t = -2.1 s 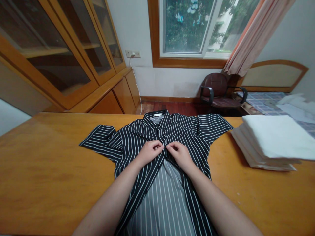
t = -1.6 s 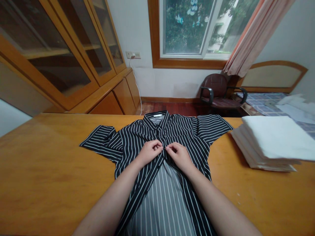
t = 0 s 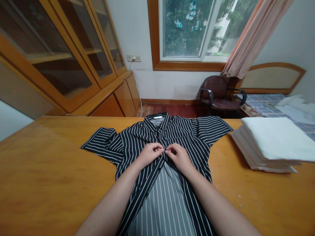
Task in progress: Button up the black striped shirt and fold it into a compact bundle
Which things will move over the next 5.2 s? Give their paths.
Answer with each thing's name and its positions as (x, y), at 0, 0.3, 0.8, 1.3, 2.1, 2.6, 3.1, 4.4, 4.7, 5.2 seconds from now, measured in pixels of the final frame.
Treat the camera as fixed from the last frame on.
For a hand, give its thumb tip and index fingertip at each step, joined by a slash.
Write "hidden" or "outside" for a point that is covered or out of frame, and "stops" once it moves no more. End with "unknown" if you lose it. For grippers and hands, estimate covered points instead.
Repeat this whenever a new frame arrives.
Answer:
black striped shirt: (164, 159) (164, 159) (164, 160) (165, 159) (164, 149) (164, 152) (161, 155) stops
left hand: (164, 150)/(164, 152) (164, 150)/(164, 152) (164, 149)/(164, 152) (162, 145)/(163, 150) (161, 141)/(163, 139) (157, 150)/(159, 147) (158, 159)/(159, 152) (156, 158)/(158, 158) (156, 158)/(156, 159) (159, 158)/(158, 158)
right hand: (167, 152)/(166, 152) (167, 151)/(167, 153) (167, 150)/(167, 153) (173, 146)/(170, 147) (180, 145)/(177, 136) (180, 146)/(177, 145) (166, 164)/(168, 160) (173, 156)/(170, 158) stops

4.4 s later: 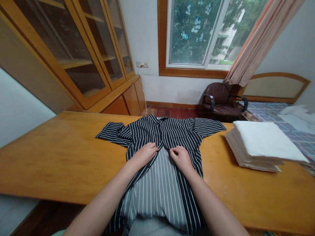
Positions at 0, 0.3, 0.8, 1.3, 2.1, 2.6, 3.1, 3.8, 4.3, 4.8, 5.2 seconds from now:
left hand: (156, 151)/(159, 152) (157, 151)/(157, 152) (159, 151)/(158, 151) (168, 149)/(167, 149) (168, 151)/(169, 151) stops

